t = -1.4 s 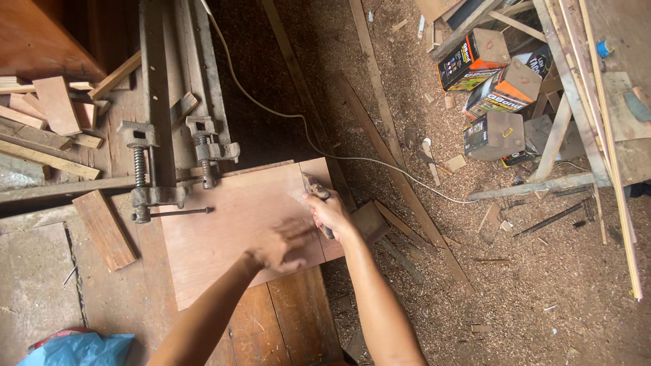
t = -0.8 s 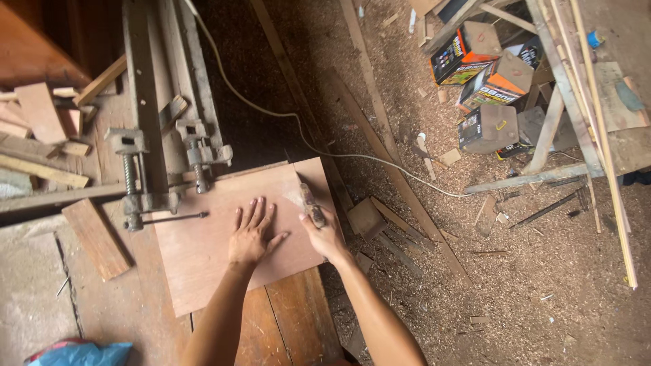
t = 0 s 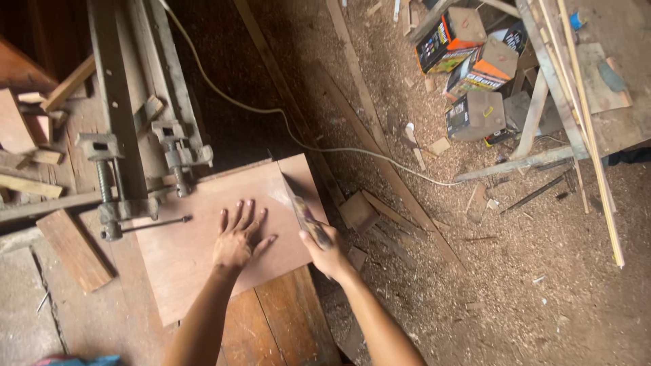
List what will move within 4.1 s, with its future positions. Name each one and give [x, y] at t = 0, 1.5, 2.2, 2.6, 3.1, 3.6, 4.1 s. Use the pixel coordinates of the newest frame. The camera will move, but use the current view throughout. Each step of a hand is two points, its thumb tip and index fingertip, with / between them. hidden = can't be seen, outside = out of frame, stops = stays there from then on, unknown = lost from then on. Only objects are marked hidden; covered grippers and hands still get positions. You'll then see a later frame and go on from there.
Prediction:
hand saw with wooden handle: [301, 207] [288, 195] [289, 195] [321, 242] [313, 239] [295, 187] [323, 241]
right hand: [305, 234]/[312, 246] [285, 217]/[292, 227] [287, 218]/[292, 229] [329, 285]/[331, 295] [315, 276]/[323, 287] [290, 200]/[292, 203] [328, 274]/[328, 277]

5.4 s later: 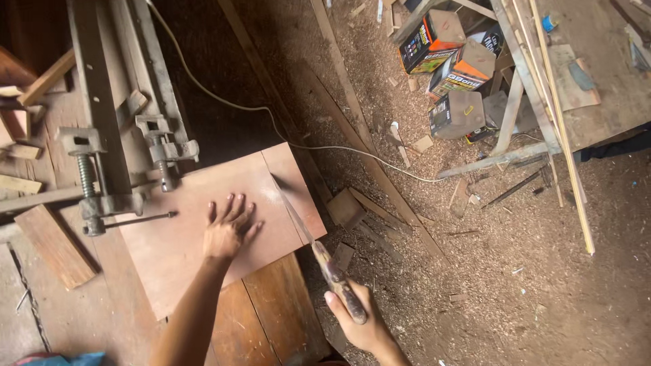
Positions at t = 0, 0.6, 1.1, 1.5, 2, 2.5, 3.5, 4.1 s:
hand saw with wooden handle: [319, 250] [305, 237] [284, 200] [311, 239] [293, 206] [306, 232] [289, 203] [297, 209]
rectangular plywood sheet: [220, 226] [220, 224] [221, 230] [224, 228] [224, 221] [225, 233] [224, 239] [223, 232]
left hand: [262, 227]/[251, 206] [261, 224]/[251, 200] [265, 232]/[254, 204] [265, 228]/[252, 204] [264, 229]/[254, 208] [266, 234]/[251, 201] [271, 249]/[263, 212] [272, 245]/[260, 210]
right hand: [329, 295]/[333, 304] [309, 274]/[319, 289] [280, 222]/[285, 233] [319, 277]/[327, 290] [293, 232]/[299, 242] [310, 266]/[316, 278] [285, 222]/[289, 231] [296, 230]/[300, 240]

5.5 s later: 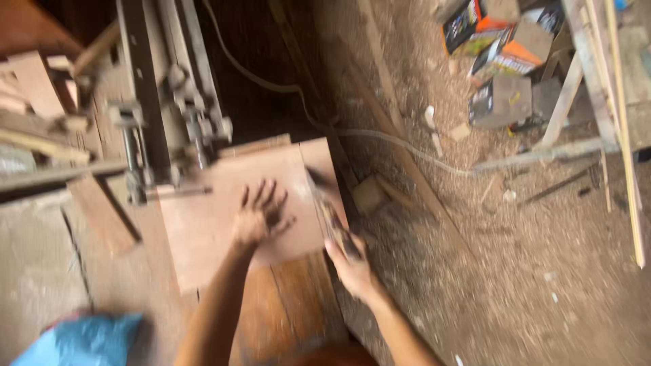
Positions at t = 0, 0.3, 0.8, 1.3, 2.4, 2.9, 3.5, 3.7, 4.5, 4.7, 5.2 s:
hand saw with wooden handle: [328, 212] [329, 215] [329, 217] [327, 214] [326, 215] [327, 215] [328, 215] [328, 214] [328, 213] [329, 215] [306, 183]
left hand: [293, 224]/[283, 191] [294, 225]/[285, 194] [299, 223]/[287, 186] [301, 203]/[312, 202] [294, 195]/[313, 199] [311, 196]/[324, 196] [312, 199]/[329, 199] [312, 200]/[331, 200] [284, 209]/[276, 197] [262, 206]/[249, 180] [276, 232]/[270, 194]
right hand: [329, 252]/[329, 253] [333, 251]/[335, 260] [329, 255]/[333, 264] [327, 251]/[331, 258] [326, 250]/[331, 258] [327, 250]/[331, 258] [327, 250]/[333, 257] [327, 250]/[333, 256] [328, 248]/[333, 256] [328, 247]/[332, 253] [300, 199]/[302, 212]

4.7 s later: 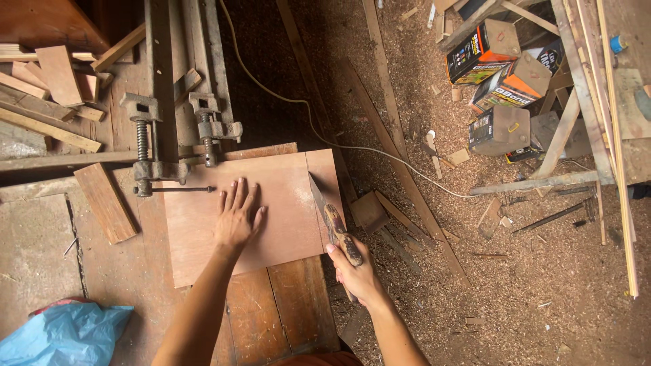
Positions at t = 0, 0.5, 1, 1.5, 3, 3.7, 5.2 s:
hand saw with wooden handle: [332, 216] [310, 184] [331, 229] [326, 232] [322, 208] [319, 206] [316, 205]
left hand: [265, 206]/[254, 180] [277, 232]/[274, 194] [282, 231]/[275, 196] [282, 229]/[274, 194] [281, 233]/[272, 194] [278, 232]/[270, 194] [279, 220]/[269, 189]
right hand: [329, 247]/[332, 254] [303, 200]/[305, 212] [332, 264]/[335, 277] [323, 264]/[325, 266] [321, 232]/[323, 246] [315, 228]/[320, 244] [309, 232]/[315, 244]

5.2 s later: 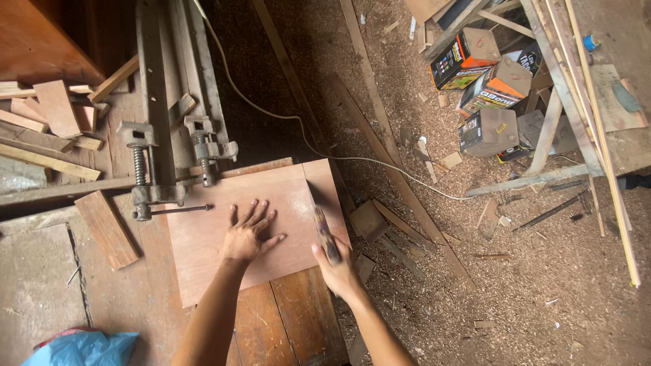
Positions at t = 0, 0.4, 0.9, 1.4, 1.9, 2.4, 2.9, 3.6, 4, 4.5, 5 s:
hand saw with wooden handle: [320, 221] [338, 250] [334, 250] [321, 206] [337, 252] [349, 276] [321, 201] [324, 209] [341, 251] [328, 231] [323, 211]
left hand: [285, 237]/[274, 207] [285, 237]/[273, 205] [286, 239]/[274, 208] [285, 239]/[272, 206] [287, 238]/[274, 205] [286, 240]/[274, 210] [286, 238]/[275, 208] [287, 242]/[275, 212] [288, 234]/[276, 204] [293, 254]/[287, 215] [291, 257]/[285, 218]
right hand: [316, 247]/[321, 259] [339, 286]/[342, 300] [332, 290]/[336, 303] [319, 229]/[323, 242] [339, 291]/[340, 303] [355, 327]/[358, 327] [315, 225]/[319, 235] [318, 233]/[326, 239] [342, 287]/[349, 279] [320, 258]/[329, 271] [319, 234]/[323, 247]

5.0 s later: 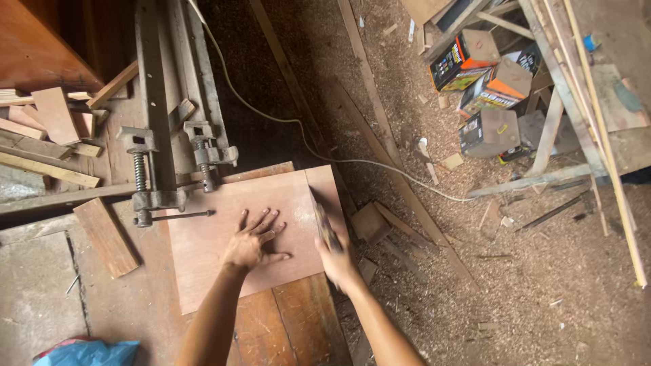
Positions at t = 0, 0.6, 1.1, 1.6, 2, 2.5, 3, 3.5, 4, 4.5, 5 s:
hand saw with wooden handle: [321, 216] [342, 286] [348, 264] [332, 233] [350, 271] [333, 227] [347, 252] [340, 250] [325, 208] [343, 243] [358, 276]
rectangular plywood sheet: [256, 237] [260, 235] [258, 230] [264, 237] [264, 232] [266, 229] [263, 230] [267, 227] [268, 232] [268, 228] [265, 233]
left hand: [290, 262]/[284, 223] [293, 255]/[282, 215] [291, 254]/[282, 213] [294, 249]/[285, 212] [295, 248]/[285, 212] [295, 250]/[286, 218] [294, 247]/[289, 214] [294, 241]/[297, 223] [293, 241]/[297, 227] stops
right hand: [318, 239]/[323, 252] [349, 340]/[354, 325] [354, 306]/[352, 316] [325, 265]/[334, 279] [353, 326]/[358, 338] [324, 253]/[332, 270] [348, 287]/[360, 304] [339, 291]/[346, 304] [320, 227]/[325, 239] [342, 275]/[349, 289] [361, 320]/[361, 318]

